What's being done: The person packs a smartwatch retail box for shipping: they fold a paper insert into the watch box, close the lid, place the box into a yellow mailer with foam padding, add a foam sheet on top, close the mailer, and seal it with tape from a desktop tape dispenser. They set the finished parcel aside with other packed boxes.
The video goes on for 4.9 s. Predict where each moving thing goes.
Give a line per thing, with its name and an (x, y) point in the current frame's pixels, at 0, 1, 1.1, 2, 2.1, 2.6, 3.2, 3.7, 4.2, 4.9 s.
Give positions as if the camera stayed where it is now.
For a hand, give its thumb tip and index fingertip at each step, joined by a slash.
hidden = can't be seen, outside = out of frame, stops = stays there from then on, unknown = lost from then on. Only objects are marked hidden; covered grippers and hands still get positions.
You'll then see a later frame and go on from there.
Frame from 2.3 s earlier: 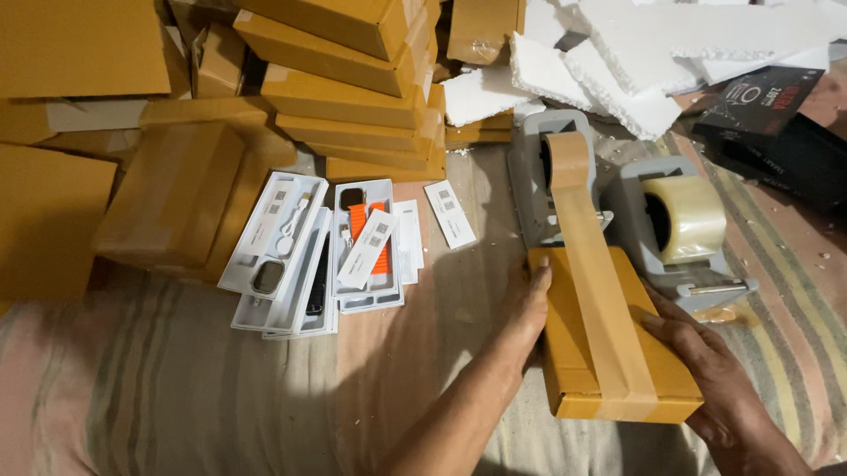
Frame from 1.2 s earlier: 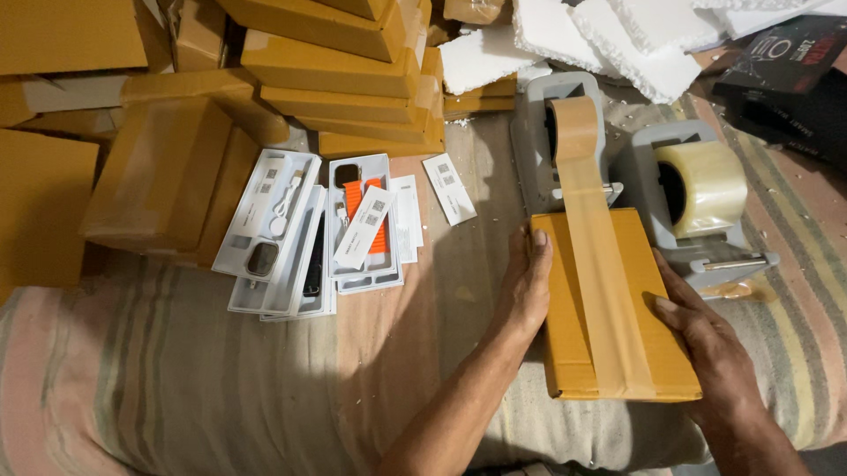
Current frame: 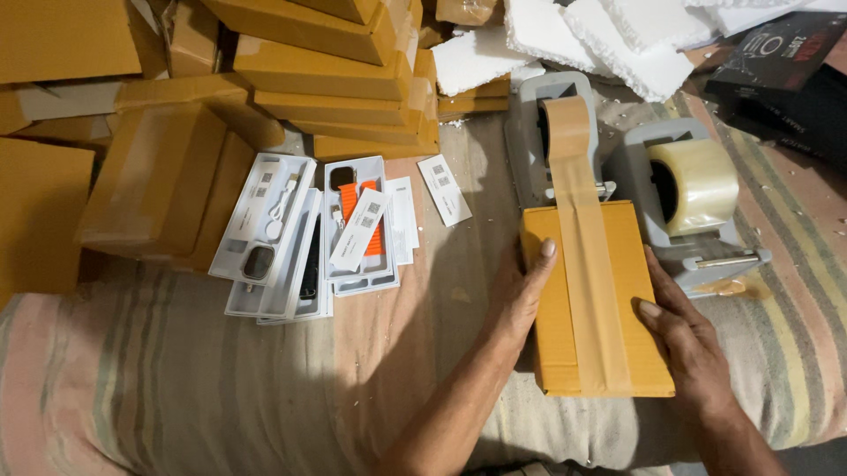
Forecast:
left hand: (545, 245)/(536, 230) (555, 249)/(544, 237) (554, 249)/(544, 235) (556, 251)/(545, 232) (556, 254)/(544, 234) (556, 255)/(546, 236) (556, 254)/(547, 236) (554, 251)/(554, 243) (574, 247)/(570, 233) (580, 205)/(562, 198)
right hand: (647, 308)/(642, 256) (519, 300)/(575, 212) (522, 322)/(575, 232) (531, 335)/(588, 245) (537, 363)/(597, 273) outside/(623, 388) (516, 460)/(544, 381) (637, 291)/(651, 269) (618, 262)/(620, 258) (611, 204)/(619, 191)

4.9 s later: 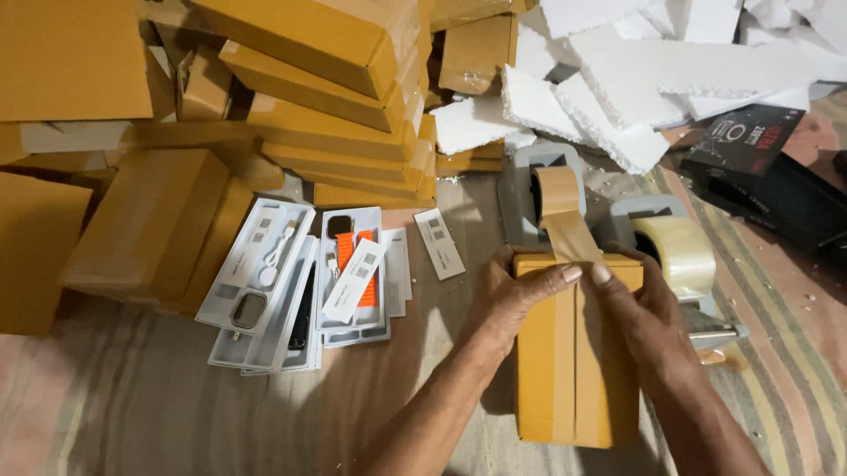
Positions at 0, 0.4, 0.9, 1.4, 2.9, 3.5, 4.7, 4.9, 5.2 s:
yellow cardboard mailer box: (578, 349) (580, 323) (585, 302) (585, 301) (607, 385) (593, 371) (579, 367) stops
left hand: (570, 272)/(552, 261) (583, 257)/(553, 238) (597, 291)/(556, 245) (565, 275)/(540, 257) (522, 353)/(531, 339) (550, 361)/(540, 308) (551, 378)/(522, 321) stops
right hand: (598, 271)/(604, 257) (610, 232)/(607, 234) (625, 249)/(632, 229) (611, 263)/(643, 242) (684, 351)/(637, 338) (660, 378)/(624, 330) (572, 459)/(661, 370) (580, 454)/(658, 374) (617, 438)/(662, 383)

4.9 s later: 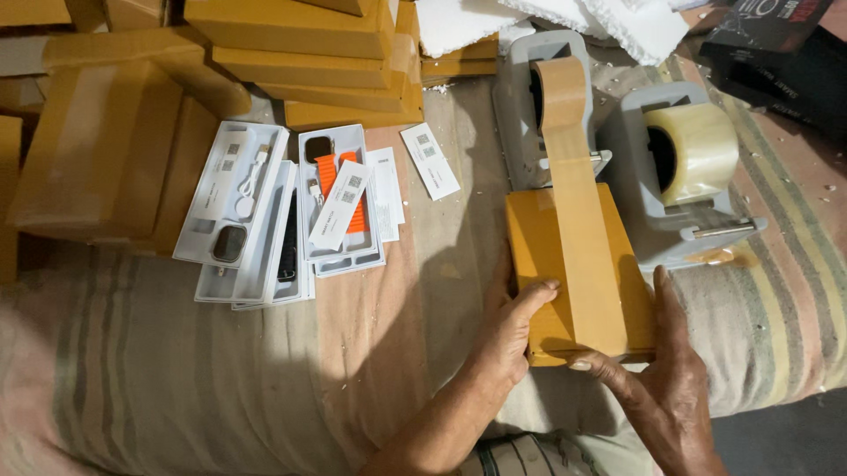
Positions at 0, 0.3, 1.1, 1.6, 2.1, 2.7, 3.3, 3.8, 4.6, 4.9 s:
yellow cardboard mailer box: (580, 275) (580, 274) (585, 274) (601, 282) (602, 277) (600, 276) (596, 277) (584, 280) (586, 296) (590, 296)
left hand: (552, 286)/(525, 233) (549, 285)/(524, 233) (530, 205)/(514, 203) (530, 200)/(524, 192) (533, 202)/(530, 188) (530, 204)/(532, 189) (541, 193)/(533, 191) (576, 210)/(537, 190) (573, 177)/(561, 192) (576, 167)/(564, 185)
right hand: (581, 357)/(663, 276) (618, 341)/(665, 287) (643, 272)/(631, 253) (656, 280)/(647, 261) (660, 282)/(650, 263) (658, 284)/(645, 253) (650, 284)/(643, 250) (597, 314)/(623, 273) (602, 319)/(632, 292) (604, 319)/(636, 293)

